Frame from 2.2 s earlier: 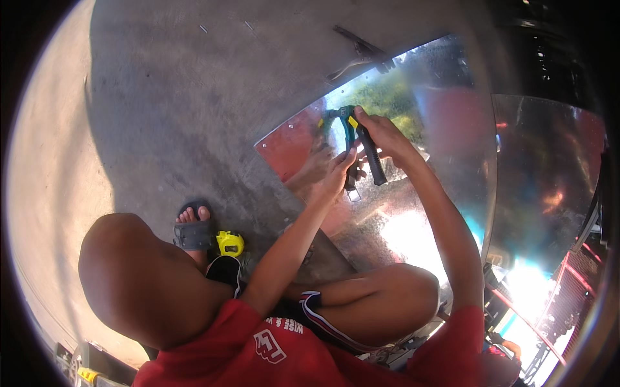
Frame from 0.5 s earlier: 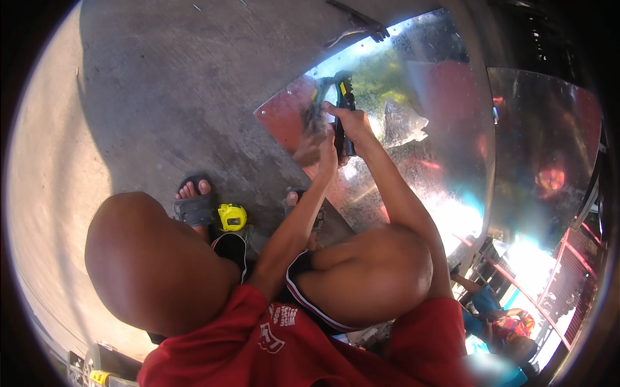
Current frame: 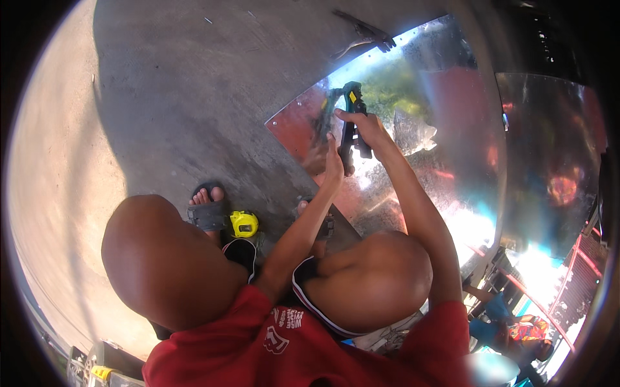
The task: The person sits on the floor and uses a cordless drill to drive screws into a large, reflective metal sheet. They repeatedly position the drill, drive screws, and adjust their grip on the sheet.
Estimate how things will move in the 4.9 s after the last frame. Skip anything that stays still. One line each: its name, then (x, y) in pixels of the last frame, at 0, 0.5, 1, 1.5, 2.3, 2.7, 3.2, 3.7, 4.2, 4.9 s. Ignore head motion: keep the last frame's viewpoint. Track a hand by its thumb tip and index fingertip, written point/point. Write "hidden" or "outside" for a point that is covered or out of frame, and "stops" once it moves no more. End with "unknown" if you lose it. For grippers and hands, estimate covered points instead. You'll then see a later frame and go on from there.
left hand: (322, 132)/(350, 155) (343, 135)/(355, 159) (340, 135)/(353, 157) (301, 111)/(319, 131) (321, 122)/(338, 141) (339, 136)/(356, 152) (331, 134)/(355, 154) (327, 134)/(350, 153) (321, 135)/(349, 155) (317, 135)/(344, 151)
right hand: (338, 118)/(347, 133) (349, 117)/(354, 132) (346, 123)/(355, 130) (355, 97)/(359, 104) (343, 115)/(352, 117) (337, 112)/(346, 124) (340, 126)/(352, 131) (340, 116)/(347, 127) (336, 125)/(346, 126) (338, 124)/(345, 131)

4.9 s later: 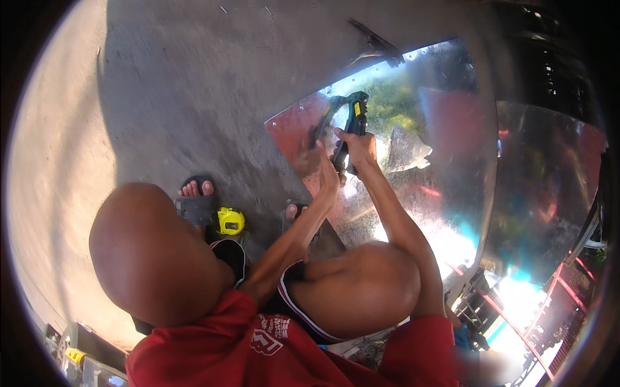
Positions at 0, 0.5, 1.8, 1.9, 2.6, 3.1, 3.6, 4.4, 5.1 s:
green and black hand rivet gun: (356, 120) (362, 123) (309, 150) (309, 150) (328, 141) (313, 147) (313, 122) (319, 129) (314, 140)
left hand: (315, 141)/(338, 160) (331, 142)/(351, 158) (324, 167)/(322, 157) (324, 166)/(322, 157) (344, 164)/(343, 149) (329, 161)/(324, 150) (324, 138)/(322, 125) (327, 142)/(327, 132) (340, 162)/(335, 137)
right hand: (337, 133)/(342, 140) (345, 135)/(344, 136) (296, 207)/(326, 164) (295, 205)/(326, 163) (299, 192)/(333, 164) (300, 202)/(321, 182) (332, 163)/(354, 145) (321, 179)/(341, 151) (302, 198)/(328, 169)

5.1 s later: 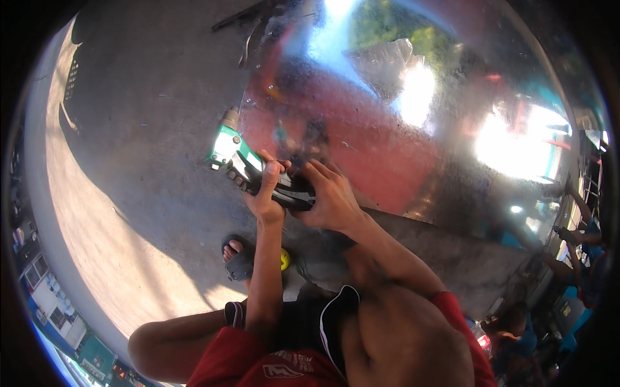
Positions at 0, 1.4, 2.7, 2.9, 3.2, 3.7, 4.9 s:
green and black hand rivet gun: (246, 164) (282, 144) (257, 146) (255, 141) (249, 143) (307, 141) (299, 156)
small silver blind rivet: hidden hidden (363, 140) (357, 135) (348, 126) hidden (335, 100)
left hand: (275, 166)/(260, 144) (304, 176)/(302, 143) (267, 173)/(277, 138) (259, 177)/(277, 137) (256, 181)/(278, 136) (321, 162)/(317, 132) (312, 168)/(309, 179)
right hand: (295, 213)/(299, 169) (397, 66)/(402, 63) (365, 142)/(365, 140) (325, 151)/(322, 148) (347, 131)/(345, 126) (360, 126)/(352, 118) (352, 105)/(343, 91)

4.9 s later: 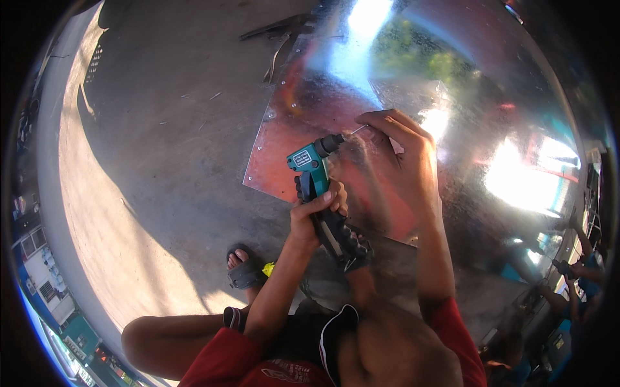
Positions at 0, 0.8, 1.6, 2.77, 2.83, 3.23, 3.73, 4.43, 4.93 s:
green and black hand rivet gun: (316, 179) (349, 199) (335, 159) (363, 129) (364, 129) (349, 141) (351, 137) (346, 139) (359, 127)
small silver blind rivet: (356, 130) (367, 160) (334, 122) hidden hidden hidden hidden hidden hidden
left hand: (328, 193)/(323, 202) (346, 235)/(364, 215) (343, 173)/(351, 173) (361, 155)/(385, 177) (359, 156)/(384, 178) (349, 171)/(366, 172) (340, 163)/(362, 181) (338, 160)/(360, 163) (358, 164)/(381, 182)
right hand: (372, 136)/(366, 122) (375, 183)/(365, 139) (350, 165)/(349, 150) (362, 135)/(381, 136) (359, 137)/(382, 147) (335, 166)/(352, 163) (330, 151)/(358, 156) (327, 147)/(348, 154) (344, 135)/(367, 145)

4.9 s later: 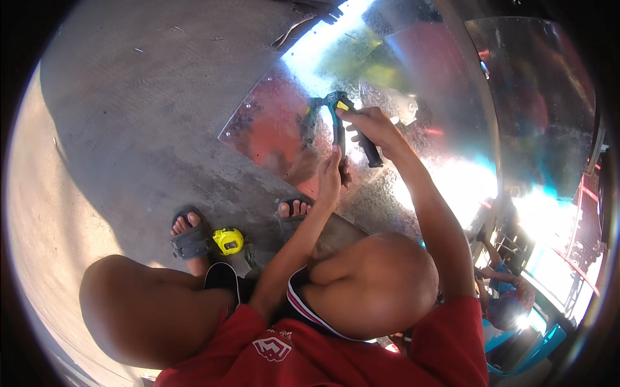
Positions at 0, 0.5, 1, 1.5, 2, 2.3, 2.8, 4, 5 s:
left hand: (333, 146)/(347, 166) (327, 147)/(343, 162) (319, 148)/(339, 161) (319, 147)/(342, 154) (329, 149)/(345, 165) (323, 147)/(341, 158) (323, 148)/(342, 163) (327, 149)/(344, 170) (312, 144)/(347, 159)
right hand: (334, 119)/(345, 132) (323, 131)/(330, 144) (322, 135)/(332, 144) (315, 137)/(324, 150) (335, 127)/(338, 137) (318, 130)/(328, 142) (326, 121)/(334, 134) (337, 136)/(339, 137) (321, 126)/(330, 132)

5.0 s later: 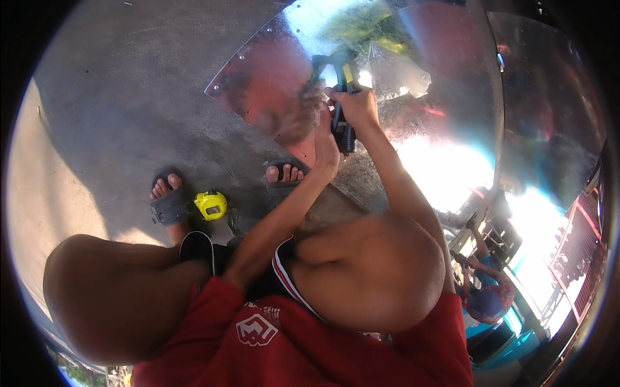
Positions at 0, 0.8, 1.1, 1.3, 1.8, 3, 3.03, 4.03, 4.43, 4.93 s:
green and black hand rivet gun: (345, 82) (345, 84) (348, 81) (347, 84) (345, 86) (344, 83) (344, 84) (398, 95) (329, 132) (271, 91)
left hand: (310, 104)/(347, 124) (313, 106)/(346, 116) (329, 103)/(344, 131) (317, 104)/(343, 123) (305, 105)/(341, 122) (304, 103)/(344, 122) (302, 103)/(342, 120) (376, 124)/(372, 139) (347, 146)/(343, 138) (288, 123)/(284, 88)
right hand: (323, 85)/(332, 93) (323, 97)/(333, 111) (336, 84)/(343, 102) (330, 91)/(337, 98) (325, 95)/(329, 101) (326, 92)/(332, 107) (324, 94)/(331, 109) (377, 127)/(373, 117) (322, 178)/(328, 163) (395, 71)/(395, 70)

